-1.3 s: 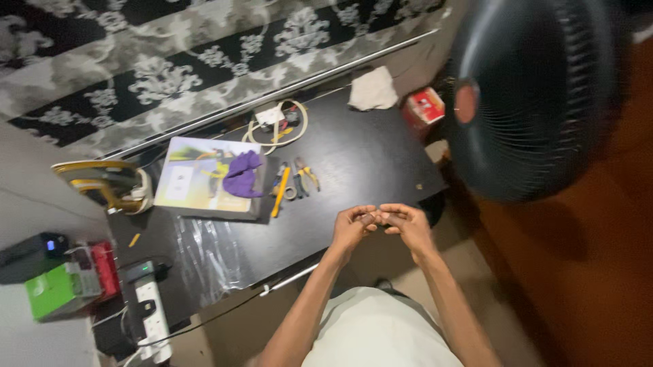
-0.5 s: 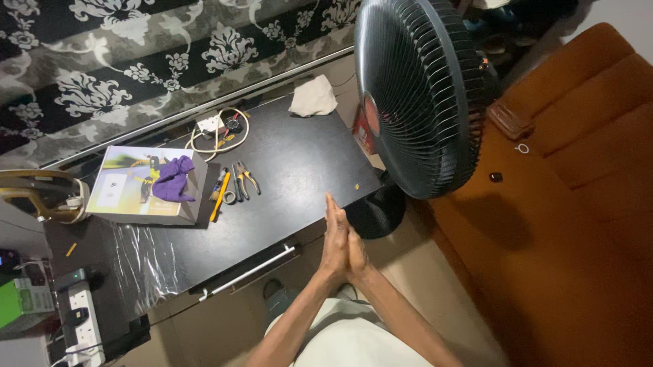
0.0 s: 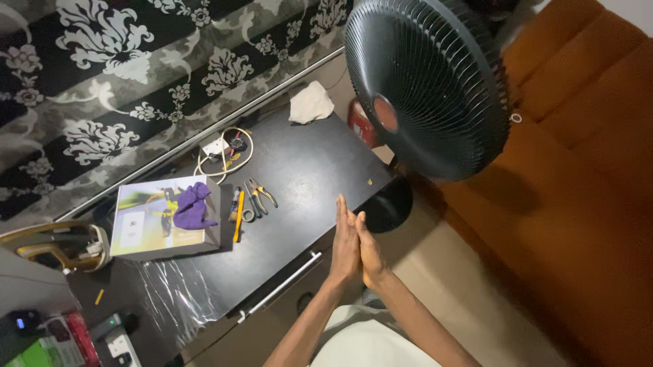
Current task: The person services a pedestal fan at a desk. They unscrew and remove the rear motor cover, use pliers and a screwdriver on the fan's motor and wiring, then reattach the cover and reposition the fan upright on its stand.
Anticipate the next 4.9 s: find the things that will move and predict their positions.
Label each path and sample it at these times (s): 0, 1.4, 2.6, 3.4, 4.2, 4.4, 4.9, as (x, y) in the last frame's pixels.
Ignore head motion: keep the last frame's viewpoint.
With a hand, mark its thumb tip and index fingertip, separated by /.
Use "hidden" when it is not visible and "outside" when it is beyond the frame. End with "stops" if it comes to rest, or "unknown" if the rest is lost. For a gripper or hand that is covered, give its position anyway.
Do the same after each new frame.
left hand: (353, 219)/(339, 198) (408, 236)/(413, 243) (546, 142)/(545, 138) (473, 64)/(468, 58) (463, 45)/(442, 25) stops
right hand: (363, 217)/(344, 207) (419, 231)/(397, 231) (537, 137)/(527, 136) (464, 37)/(461, 33) (437, 27)/(433, 24) (433, 26)/(430, 25) (432, 21)/(427, 27)

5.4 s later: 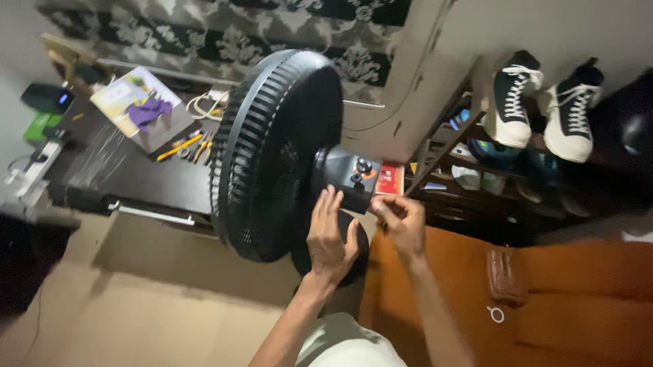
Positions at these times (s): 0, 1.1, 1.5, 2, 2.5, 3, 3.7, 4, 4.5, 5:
black fan power cord with plug: (39, 157) (39, 157) (39, 157) (39, 157) (39, 157) (39, 157) (49, 171) (46, 167) (46, 171) (47, 173)
left hand: (354, 221)/(339, 194) (152, 281)/(165, 298) (65, 271)/(79, 276) outside outside (26, 171)/(27, 166) (53, 184)/(53, 181) stops
right hand: (378, 204)/(374, 205) (145, 274)/(147, 272) (49, 251)/(48, 254) outside outside (33, 168)/(39, 166) (51, 175)/(61, 164) (39, 175)/(56, 164) (33, 172)/(53, 164) (39, 177)/(54, 167)

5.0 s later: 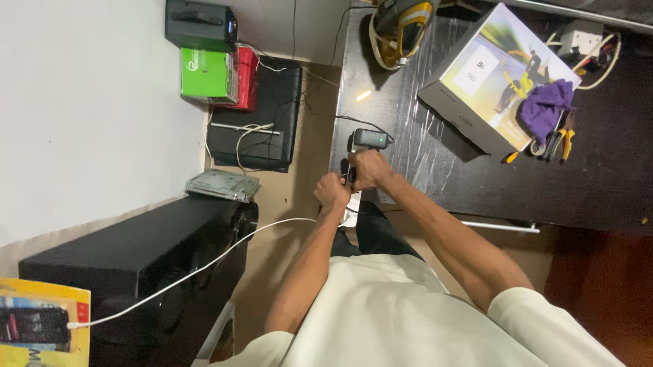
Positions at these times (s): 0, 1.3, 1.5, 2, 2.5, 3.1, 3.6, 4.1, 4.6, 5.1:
black fan power cord with plug: (349, 176) (520, 257) (578, 262) (645, 263) outside outside outside outside outside outside
left hand: (344, 179)/(339, 181) (515, 267)/(513, 270) (574, 265)/(565, 269) (642, 281)/(640, 281) outside outside outside outside outside outside
right hand: (350, 186)/(356, 167) (503, 263)/(517, 249) (545, 287)/(523, 279) (603, 284)/(594, 283) outside outside outside outside outside outside

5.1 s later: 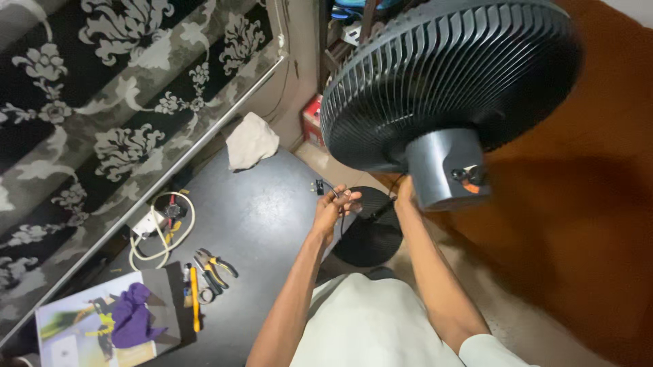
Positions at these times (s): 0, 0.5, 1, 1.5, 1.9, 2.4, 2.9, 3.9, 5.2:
black pedestal fan: (444, 107) (428, 113) (428, 121) stops
black fan power cord with plug: (322, 189) (343, 208) (325, 245) (324, 219) (287, 200) (418, 266) (454, 222) (406, 154) (422, 252)
left hand: (348, 192)/(344, 187) (370, 217)/(363, 214) (358, 242)/(355, 245) (331, 223)/(333, 217) (307, 217)/(291, 208) (421, 271)/(420, 269) (463, 243)/(453, 234) (405, 172)/(401, 167) (395, 250)/(400, 244)
right hand: (405, 156)/(422, 152) (385, 186)/(401, 172) (362, 206)/(362, 202) (361, 248)/(357, 246) (371, 246)/(365, 247) (452, 225)/(449, 224) (469, 217)/(467, 208) (454, 171)/(446, 165) (425, 219)/(419, 214)

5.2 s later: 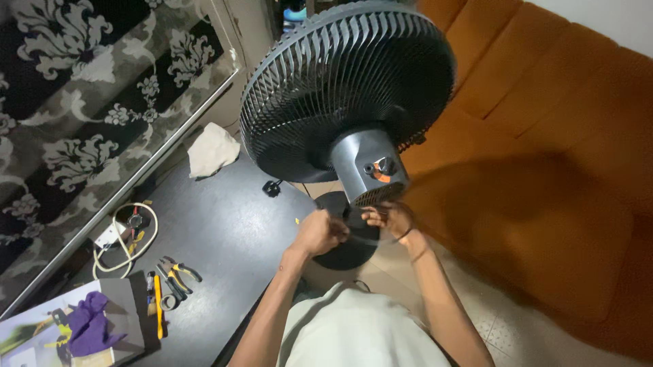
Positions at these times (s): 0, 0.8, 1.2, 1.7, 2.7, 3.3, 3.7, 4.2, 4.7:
black fan power cord with plug: (369, 240) (303, 219) (312, 232) (337, 244) (358, 128) (327, 159) (333, 182) (386, 227) (390, 184)
left hand: (341, 238)/(346, 232) (295, 238)/(298, 236) (322, 226)/(330, 226) (341, 254)/(340, 248) (341, 124)/(332, 123) (325, 180)/(324, 183) (337, 185)/(344, 189) (379, 246)/(375, 242) (358, 212)/(360, 206)
right hand: (372, 208)/(368, 205) (289, 235)/(290, 240) (312, 228)/(310, 226) (341, 249)/(343, 242) (402, 145)/(407, 145) (359, 209)/(359, 204) (350, 238)/(357, 235) (401, 205)/(396, 216) (419, 162)/(417, 168)

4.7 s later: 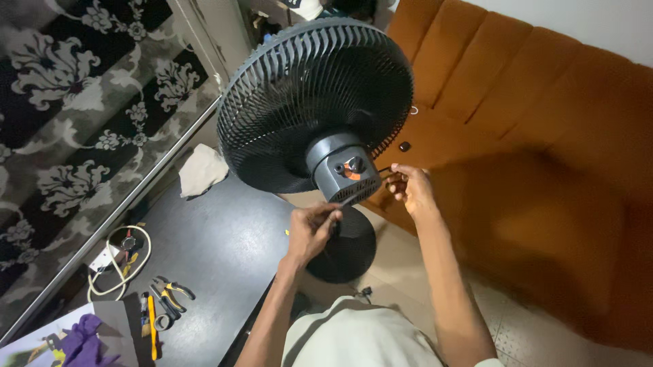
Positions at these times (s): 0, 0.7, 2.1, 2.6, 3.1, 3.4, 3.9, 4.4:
black fan power cord with plug: (367, 187) (327, 132) (318, 158) (315, 168) (351, 244) (371, 242) (353, 192) (326, 138)
left hand: (338, 214)/(339, 208) (303, 155)/(300, 150) (310, 178)/(313, 177) (316, 187)/(317, 188) (353, 237)/(351, 234) (367, 267)/(369, 267) (329, 211)/(327, 206) (302, 161)/(301, 158)
right hand: (394, 164)/(393, 170) (369, 133)/(371, 142) (347, 220)/(334, 216) (326, 224)/(330, 222) (359, 231)/(353, 236) (384, 204)/(384, 208) (398, 177)/(392, 163) (368, 135)/(369, 131)

